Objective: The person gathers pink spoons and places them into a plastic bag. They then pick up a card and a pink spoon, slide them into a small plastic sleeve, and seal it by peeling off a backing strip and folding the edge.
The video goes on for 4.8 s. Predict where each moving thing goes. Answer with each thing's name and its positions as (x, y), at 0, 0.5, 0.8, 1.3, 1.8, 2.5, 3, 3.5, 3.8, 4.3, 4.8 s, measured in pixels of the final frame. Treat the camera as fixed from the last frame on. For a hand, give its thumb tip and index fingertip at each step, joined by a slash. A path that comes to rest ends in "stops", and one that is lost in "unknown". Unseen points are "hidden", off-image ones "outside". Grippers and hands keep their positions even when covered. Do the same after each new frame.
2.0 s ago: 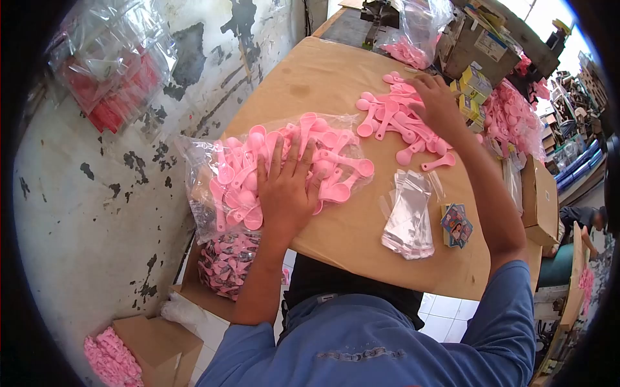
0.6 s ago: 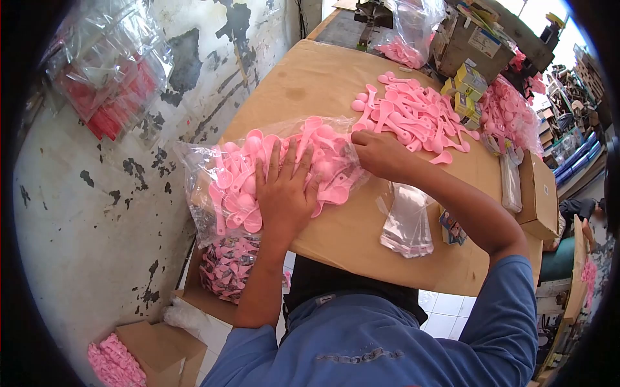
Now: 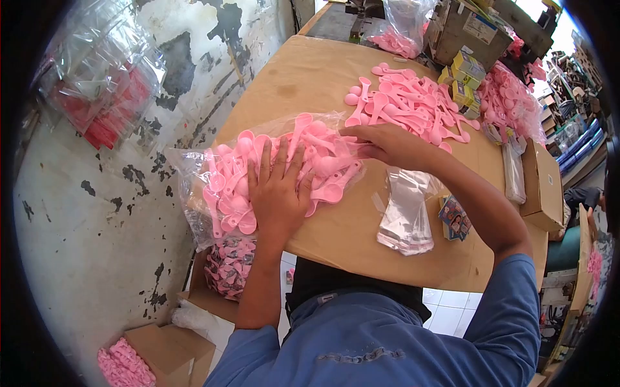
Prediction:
pink plastic spoon: hidden hidden hidden (351, 130) (410, 76) hidden hidden hidden hidden hidden hidden
pink plastic spoon: hidden hidden hidden hidden hidden (357, 112) (380, 104) (367, 129) (380, 126) (362, 118) (350, 148)
bunch of pink spoons: hidden hidden hidden hidden (348, 140) (348, 140) (348, 140) (361, 144) (374, 143) hidden hidden
right hand: (362, 154)/(351, 141) (381, 123)/(376, 107) (349, 147)/(339, 135) (354, 139)/(350, 131) (415, 91)/(414, 88) (362, 119)/(359, 113) (385, 112)/(380, 102) (376, 156)/(377, 136) (389, 151)/(394, 136) (365, 134)/(367, 131) (351, 151)/(346, 141)

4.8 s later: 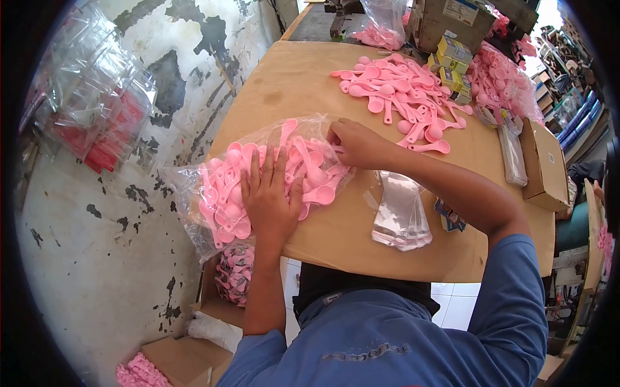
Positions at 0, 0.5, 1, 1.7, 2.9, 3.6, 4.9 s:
right hand: (338, 151)/(333, 142) (342, 154)/(340, 146) (365, 120)/(363, 109) (350, 178)/(346, 169) (335, 177)/(321, 167) (394, 94)/(392, 84) (381, 112)/(368, 94)

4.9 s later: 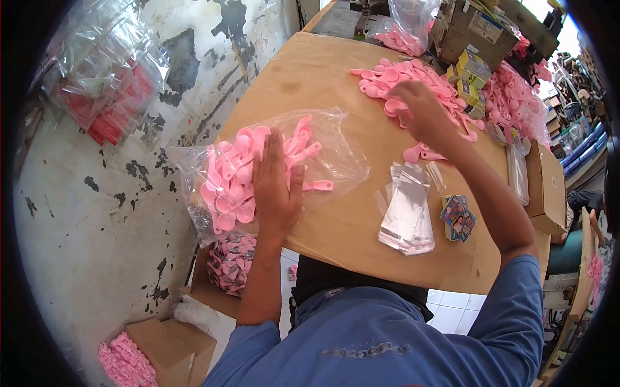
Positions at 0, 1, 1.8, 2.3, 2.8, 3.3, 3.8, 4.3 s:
bunch of pink spoons: hidden hidden hidden hidden (299, 150) (324, 126) hidden hidden
left hand: (300, 164)/(278, 133) (293, 164)/(276, 136) (295, 164)/(279, 138) (288, 164)/(277, 137) (285, 165)/(277, 139) (277, 167)/(274, 140) stops
right hand: (399, 116)/(389, 97) (369, 139)/(370, 134) (355, 160)/(350, 155) (354, 150)/(342, 141) (310, 158)/(305, 147) (339, 134)/(339, 135) (411, 82)/(414, 65) (313, 161)/(301, 143)

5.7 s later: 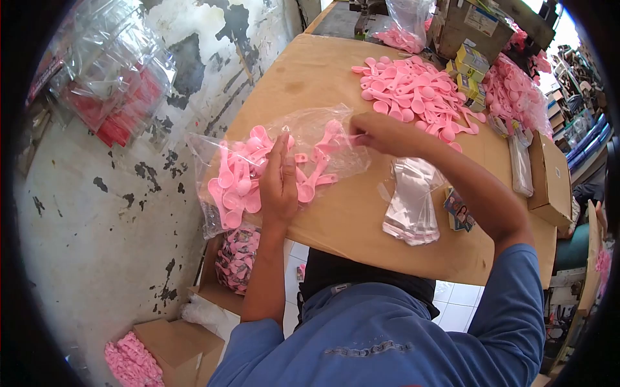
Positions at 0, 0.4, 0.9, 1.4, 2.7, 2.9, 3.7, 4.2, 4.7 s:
clear plastic bag of pink spoons: (271, 166) (273, 166) (272, 167) (271, 168) (278, 165) (277, 165) (268, 168) (268, 171) (288, 163)
pink plastic spoon: (327, 136) (327, 139) (321, 148) (364, 125) (362, 124) (375, 116) (382, 108) (382, 108) hidden
bunch of pink spoons: hidden hidden hidden hidden hidden hidden (303, 162) (295, 156) (360, 127)
left hand: (288, 157)/(285, 136) (290, 156)/(286, 135) (293, 156)/(287, 135) (293, 157)/(286, 135) (295, 155)/(289, 136) (295, 156)/(289, 136) (286, 160)/(285, 136) (263, 171)/(255, 151) (289, 183)/(278, 162)
right hand: (358, 143)/(357, 136) (410, 89)/(409, 79) (337, 143)/(334, 140) (346, 153)/(330, 153) (372, 134)/(361, 114) (388, 121)/(374, 108) (328, 161)/(310, 151) (310, 183)/(300, 158) (378, 137)/(390, 131)

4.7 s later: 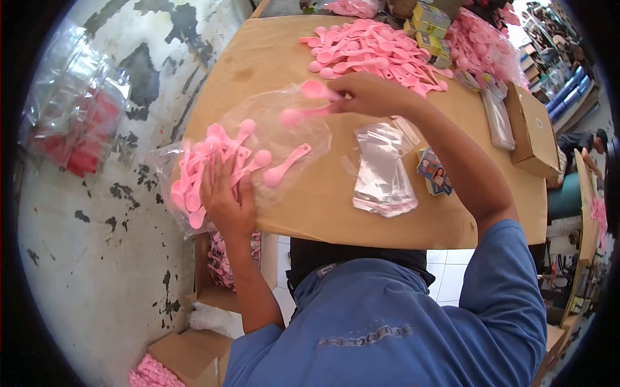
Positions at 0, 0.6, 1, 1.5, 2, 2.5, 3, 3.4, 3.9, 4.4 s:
clear plastic bag of pink spoons: (242, 155) (244, 154) (251, 169) (240, 172) (208, 164) (213, 158) (216, 166) stops
left hand: (247, 175)/(232, 155) (248, 176)/(235, 156) (258, 192)/(248, 169) (180, 194)/(175, 197) (108, 127)/(120, 125) (134, 176)/(114, 168) (250, 178)/(242, 153) (246, 178)/(237, 156) stops
right hand: (332, 110)/(345, 101) (394, 160)/(392, 143) (346, 157)/(337, 144) (317, 165)/(322, 163) (302, 174)/(297, 145) (304, 165)/(292, 150) (315, 162)/(307, 144) (323, 143)/(319, 137) (318, 123)/(315, 105) (326, 177)/(321, 165)

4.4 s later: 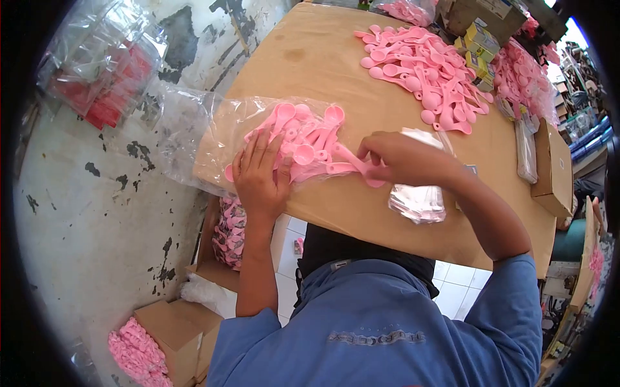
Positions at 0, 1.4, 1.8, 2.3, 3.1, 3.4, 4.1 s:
bunch of pink spoons: hidden (347, 129) (350, 110) (378, 61) (361, 63) stops
pink plastic spoon: hidden hidden (347, 145) (347, 145) (355, 134) hidden hidden
right hand: (370, 173)/(366, 160) (359, 121)/(355, 113) (353, 125)/(359, 119) (385, 69)/(385, 54) (365, 130)/(360, 123) (392, 66)/(387, 49) (322, 153)/(317, 139)

